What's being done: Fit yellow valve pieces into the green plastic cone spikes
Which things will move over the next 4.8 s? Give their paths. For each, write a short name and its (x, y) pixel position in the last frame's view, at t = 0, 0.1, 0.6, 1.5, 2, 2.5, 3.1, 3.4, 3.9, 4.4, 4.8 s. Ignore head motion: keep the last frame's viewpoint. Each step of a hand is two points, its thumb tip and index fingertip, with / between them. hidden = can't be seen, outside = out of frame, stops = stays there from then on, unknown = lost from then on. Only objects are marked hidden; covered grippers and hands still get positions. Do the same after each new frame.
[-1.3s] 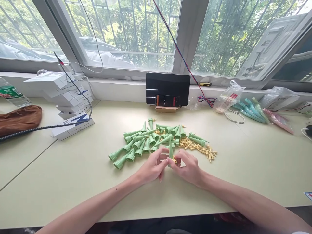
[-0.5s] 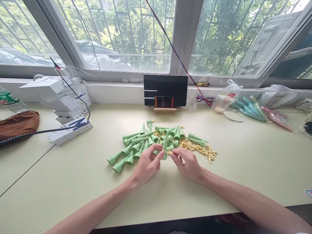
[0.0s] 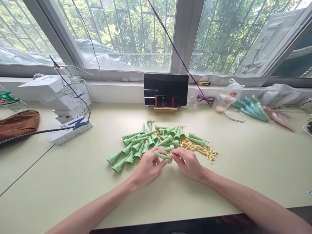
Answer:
green cone spike with yellow valve: (164, 157) (165, 156) (170, 162) stops
left hand: (169, 160)/(168, 160) (169, 160)/(167, 160) (165, 162)/(166, 160) (167, 164)/(166, 167) (176, 183)/(167, 190) (168, 176)/(177, 175) (168, 165)/(171, 147) (175, 183)/(180, 173) (175, 184)/(176, 183) stops
right hand: (173, 157)/(170, 157) (174, 156)/(171, 157) (174, 156)/(172, 159) (185, 140)/(185, 140) (184, 143)/(181, 143) (177, 145)/(174, 146) (162, 150)/(156, 146) (161, 133)/(161, 134) (159, 132)/(160, 134) stops

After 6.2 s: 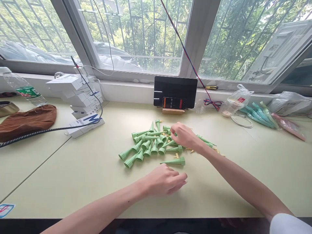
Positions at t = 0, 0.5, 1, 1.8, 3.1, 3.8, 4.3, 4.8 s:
green cone spike with yellow valve: (176, 161) (176, 161) (176, 161) (176, 161) (175, 163) (178, 170) (176, 169) (172, 163)
small yellow valve pin: (172, 135) (183, 150) (181, 154) (178, 155) (179, 153) (180, 149) stops
left hand: (184, 181)/(180, 183) (176, 164)/(177, 168) (177, 159)/(180, 157) (175, 158)/(178, 160) (182, 169)/(175, 161) (184, 176)/(177, 170) (181, 176)/(177, 169) (175, 169)/(173, 164)
right hand: (173, 133)/(173, 137) (185, 149)/(185, 154) (184, 153)/(184, 152) (183, 158)/(179, 156) (183, 155)/(179, 155) (183, 150)/(181, 152) stops

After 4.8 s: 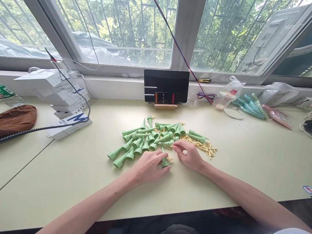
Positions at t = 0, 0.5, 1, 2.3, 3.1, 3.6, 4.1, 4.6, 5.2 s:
green cone spike with yellow valve: (165, 161) (161, 157) stops
small yellow valve pin: (172, 146) (172, 148) (173, 149) (171, 153) (173, 146) (173, 145) (171, 149) (171, 153) (170, 154)
left hand: (168, 166)/(166, 161) (163, 161)/(165, 153) (168, 160)/(163, 154) (165, 156)/(169, 156) (166, 161)/(165, 154) (166, 158)/(165, 152) (166, 159)/(166, 151) (168, 160)/(166, 153) (168, 160)/(166, 154)
right hand: (175, 147)/(173, 149) (174, 148)/(173, 151) (175, 149)/(175, 151) (173, 155)/(169, 154) (177, 147)/(174, 146) (176, 147)/(174, 146) (175, 150)/(172, 149) (174, 152)/(173, 153) (172, 155)/(171, 155)

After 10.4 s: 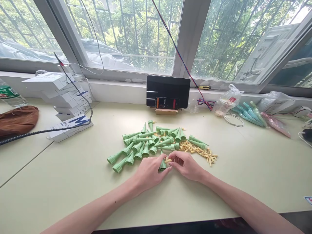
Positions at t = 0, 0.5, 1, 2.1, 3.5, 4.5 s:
left hand: (169, 167)/(167, 159) (169, 167)/(167, 160) (169, 167)/(167, 160) (169, 169)/(167, 161) (170, 171)/(166, 165) (172, 174)/(167, 167)
right hand: (169, 163)/(169, 162) (170, 161)/(170, 164) (169, 162)/(169, 162) (170, 162)/(170, 165) (170, 161)/(175, 169) (170, 164)/(174, 171)

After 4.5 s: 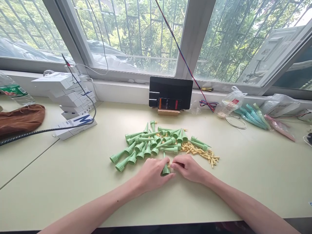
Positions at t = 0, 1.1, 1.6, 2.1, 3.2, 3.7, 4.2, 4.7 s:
green cone spike with yellow valve: (166, 167) (168, 160) (165, 156) (166, 157) stops
small yellow valve pin: (171, 165) (176, 161) (174, 160) stops
left hand: (173, 174)/(168, 167) (174, 169)/(168, 148) (171, 161)/(171, 162) (171, 162)/(170, 163) (171, 162)/(171, 165) (171, 161)/(171, 163) (172, 162)/(171, 164) (171, 162)/(171, 165)
right hand: (172, 164)/(176, 171) (178, 163)/(176, 163) (176, 162)/(174, 163) (175, 161)/(173, 162) (176, 161)/(175, 167) (173, 163)/(171, 162) (175, 161)/(173, 165) (175, 161)/(174, 166)

